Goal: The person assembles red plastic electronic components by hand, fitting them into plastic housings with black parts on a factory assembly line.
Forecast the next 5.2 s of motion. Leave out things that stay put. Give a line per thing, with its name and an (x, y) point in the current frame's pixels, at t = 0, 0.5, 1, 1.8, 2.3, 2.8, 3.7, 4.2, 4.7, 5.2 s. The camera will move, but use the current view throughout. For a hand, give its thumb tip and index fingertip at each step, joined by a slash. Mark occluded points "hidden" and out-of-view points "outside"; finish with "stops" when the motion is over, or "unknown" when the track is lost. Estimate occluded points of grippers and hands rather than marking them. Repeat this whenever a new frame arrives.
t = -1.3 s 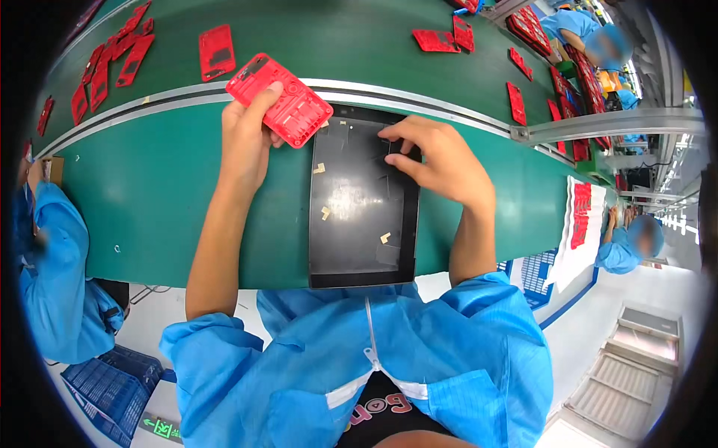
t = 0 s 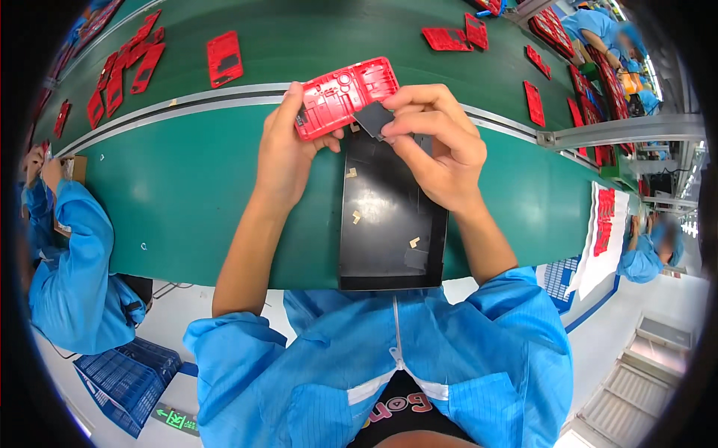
red plastic housing: (346, 99) (351, 96) (343, 95) (338, 86) (340, 87) (355, 95) (326, 101) (323, 110) (327, 116) (306, 67)
black square pad: (375, 119) (372, 118) (378, 107) (383, 106) (374, 105) (372, 114) (354, 113) (353, 125) (355, 130) (318, 79)
left hand: (287, 84)/(335, 94) (334, 109)/(339, 89) (347, 107)/(335, 90) (332, 95)/(338, 77) (340, 105)/(338, 85) (350, 115)/(349, 91) (350, 117)/(344, 95) (353, 121)/(348, 104) (352, 125)/(352, 111) (317, 63)/(313, 58)
right hand: (392, 134)/(390, 126) (391, 133)/(388, 121) (374, 130)/(373, 116) (409, 105)/(408, 94) (399, 109)/(398, 98) (391, 112)/(390, 104) (373, 129)/(370, 100) (363, 137)/(364, 134) (364, 137)/(369, 143) (403, 100)/(398, 108)

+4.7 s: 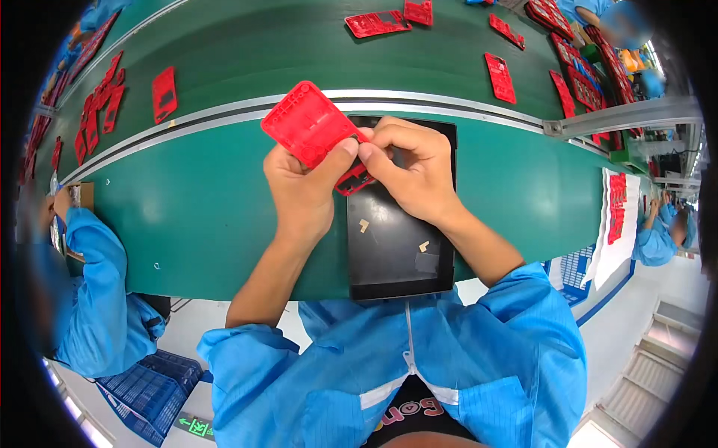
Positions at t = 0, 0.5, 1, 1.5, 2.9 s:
red plastic housing: (320, 136) (297, 82) (272, 66) (263, 70) (263, 70)
black square pad: (350, 147) (311, 93) (292, 84) (268, 74) (268, 74)
red plastic housing: (500, 78) (500, 78) (494, 79) (337, 110) (335, 101)
left hand: (347, 141)/(346, 126) (308, 78)/(304, 71) (284, 64)/(263, 65) (307, 90)/(316, 98) (319, 109)/(328, 87)
right hand: (361, 152)/(366, 157) (398, 107)/(395, 116) (480, 87)/(508, 77) (394, 142)/(401, 97) (381, 120)/(381, 91)

